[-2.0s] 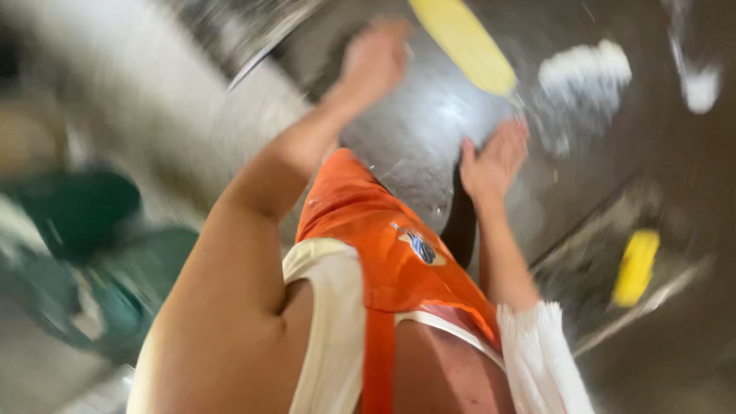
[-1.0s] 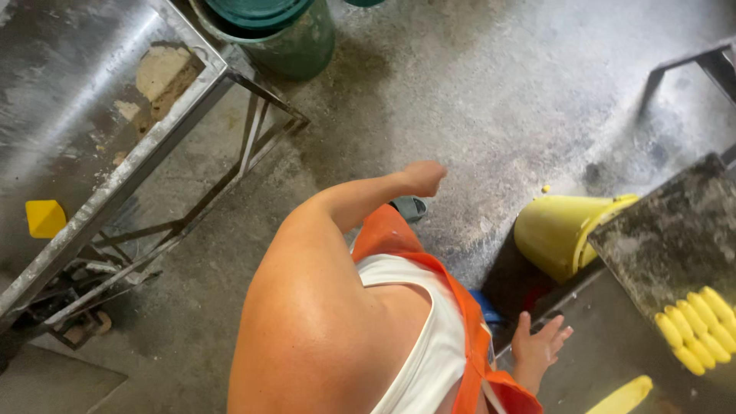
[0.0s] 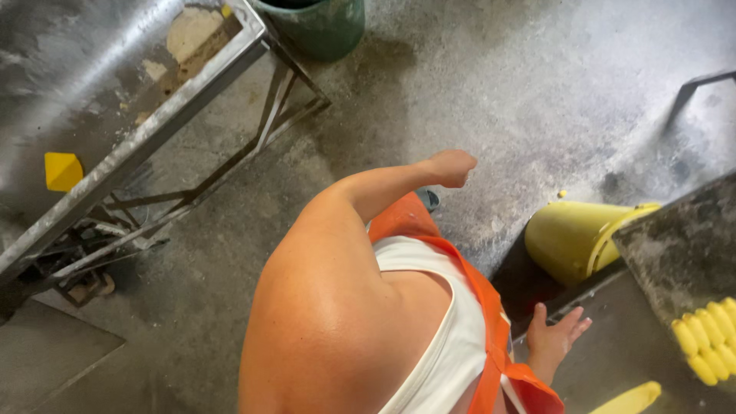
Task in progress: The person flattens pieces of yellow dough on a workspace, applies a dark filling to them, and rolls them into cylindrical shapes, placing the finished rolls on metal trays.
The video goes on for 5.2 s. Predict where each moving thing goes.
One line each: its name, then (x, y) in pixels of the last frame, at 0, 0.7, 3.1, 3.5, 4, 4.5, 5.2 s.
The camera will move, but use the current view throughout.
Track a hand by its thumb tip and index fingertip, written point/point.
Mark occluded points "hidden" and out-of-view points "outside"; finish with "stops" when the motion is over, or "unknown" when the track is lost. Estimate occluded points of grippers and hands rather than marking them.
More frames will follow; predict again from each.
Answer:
yellow dough piece: hidden hidden (479, 192) (498, 212) (497, 209) (503, 229) (520, 197)
left hand: (461, 174)/(465, 172) (438, 187)/(444, 179) (506, 216)/(506, 206) (516, 219)/(514, 214) (518, 212)/(523, 207) (535, 210)/(543, 205) (527, 213)/(537, 207)
right hand: (538, 305)/(581, 308) (537, 230)/(582, 226) (546, 300)/(543, 301) (507, 234)/(530, 240) (494, 211)/(521, 224) (505, 200)/(529, 227) (485, 304)/(505, 323)

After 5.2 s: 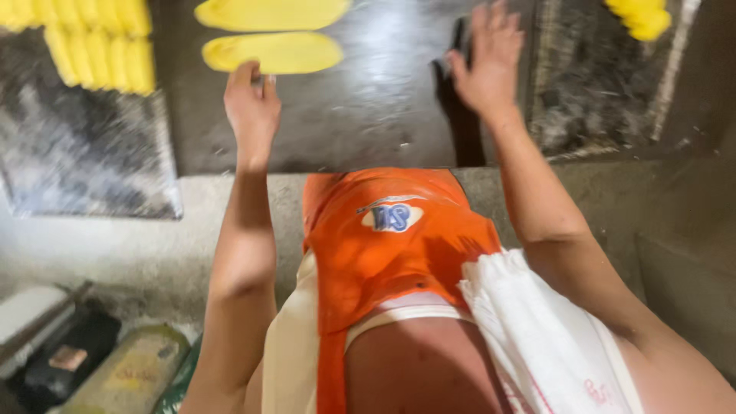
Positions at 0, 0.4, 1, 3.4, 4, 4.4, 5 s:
yellow dough piece: hidden hidden (577, 53) (254, 99) (245, 107) (246, 106) (259, 85)
yellow dough lump: (639, 16) (617, 35) (581, 66) (326, 118) (326, 118) (326, 118) (558, 87)
left hand: (271, 79)/(259, 64) (513, 70)/(520, 42) (582, 58)/(593, 39) (253, 100)/(248, 98) (213, 107)/(210, 99) (187, 103)/(164, 98) (385, 107)/(378, 59)
right hand: (450, 59)/(483, 12) (648, 37)/(681, 22) (625, 78)/(641, 54) (232, 157)/(245, 108) (240, 161)/(253, 101) (221, 167)/(223, 106) (527, 98)/(573, 63)

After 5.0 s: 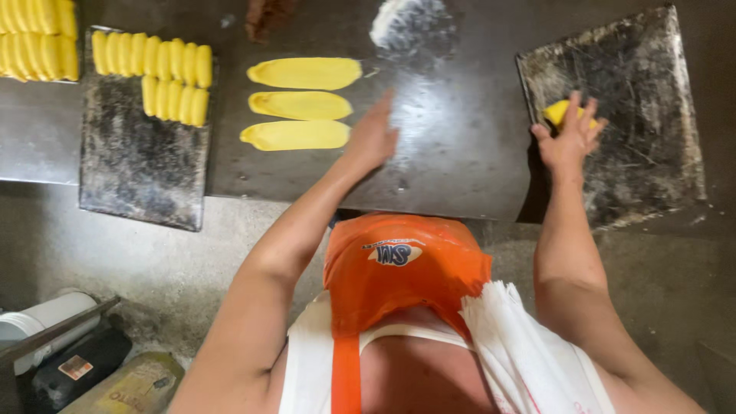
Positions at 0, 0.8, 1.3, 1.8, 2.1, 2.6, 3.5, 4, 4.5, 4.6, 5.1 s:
yellow dough piece: hidden (540, 31) (318, 120) (268, 135) (282, 138) (291, 131) (269, 133) (283, 116) stops
yellow dough lump: (563, 114) (620, 87) (660, 20) stops
left hand: (395, 130)/(389, 88) (525, 37)/(524, 23) (322, 123)/(314, 114) (274, 133)/(276, 124) (297, 132)/(294, 128) (290, 130)/(287, 123) (244, 138)/(235, 135) (296, 141)/(257, 131) (294, 97)/(264, 80) (285, 82)/(256, 64) (275, 57)/(262, 45)
right hand: (538, 129)/(580, 96) (624, 91)/(630, 66) unknown

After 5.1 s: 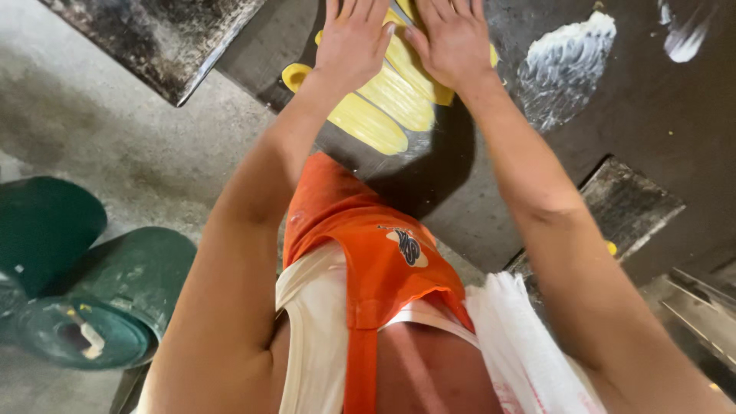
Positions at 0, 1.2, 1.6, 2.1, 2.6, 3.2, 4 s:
left hand: (392, 32)/outside (368, 55)/(353, 6) (361, 74)/(370, 31) (387, 69)/(386, 16) (403, 94)/(404, 49) (377, 115)/(365, 74) (396, 114)/(394, 66)
right hand: (414, 39)/outside (457, 18)/(452, 14) (381, 105)/(388, 59) (566, 37)/outside outside (398, 149)/(405, 105) outside

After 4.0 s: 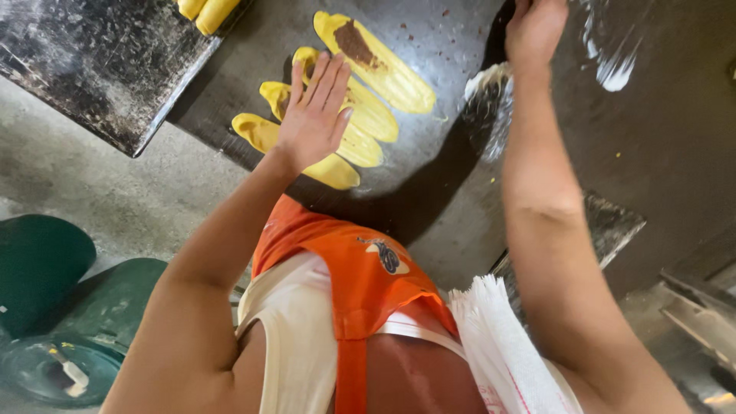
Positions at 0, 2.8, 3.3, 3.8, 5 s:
yellow dough piece: (301, 155) (300, 126) (288, 125) (278, 124) hidden
left hand: (349, 112)/(344, 67) (348, 163)/(336, 135) unknown
right hand: outside (387, 203)/(390, 168) (384, 193)/(396, 161) (394, 196)/(403, 167) (281, 207)/(278, 174)

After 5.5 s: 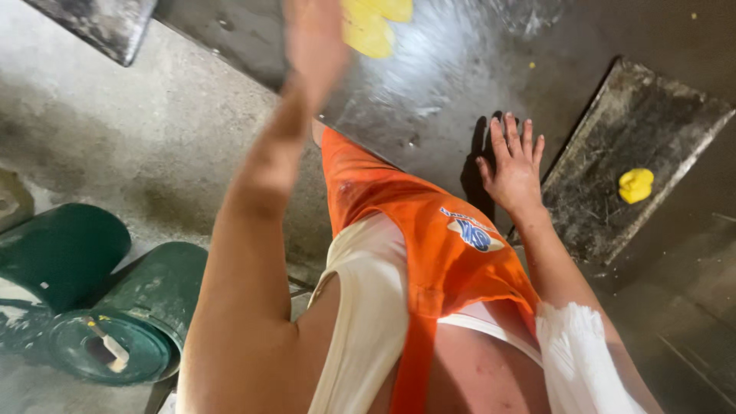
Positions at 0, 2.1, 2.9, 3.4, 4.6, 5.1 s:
yellow dough piece: (394, 8) hidden hidden outside hidden hidden
right hand: (481, 165)/(496, 123) (466, 157)/(480, 120) (502, 163)/(518, 125) (507, 159)/(525, 121) (482, 143)/(500, 108) (545, 150)/(567, 112)

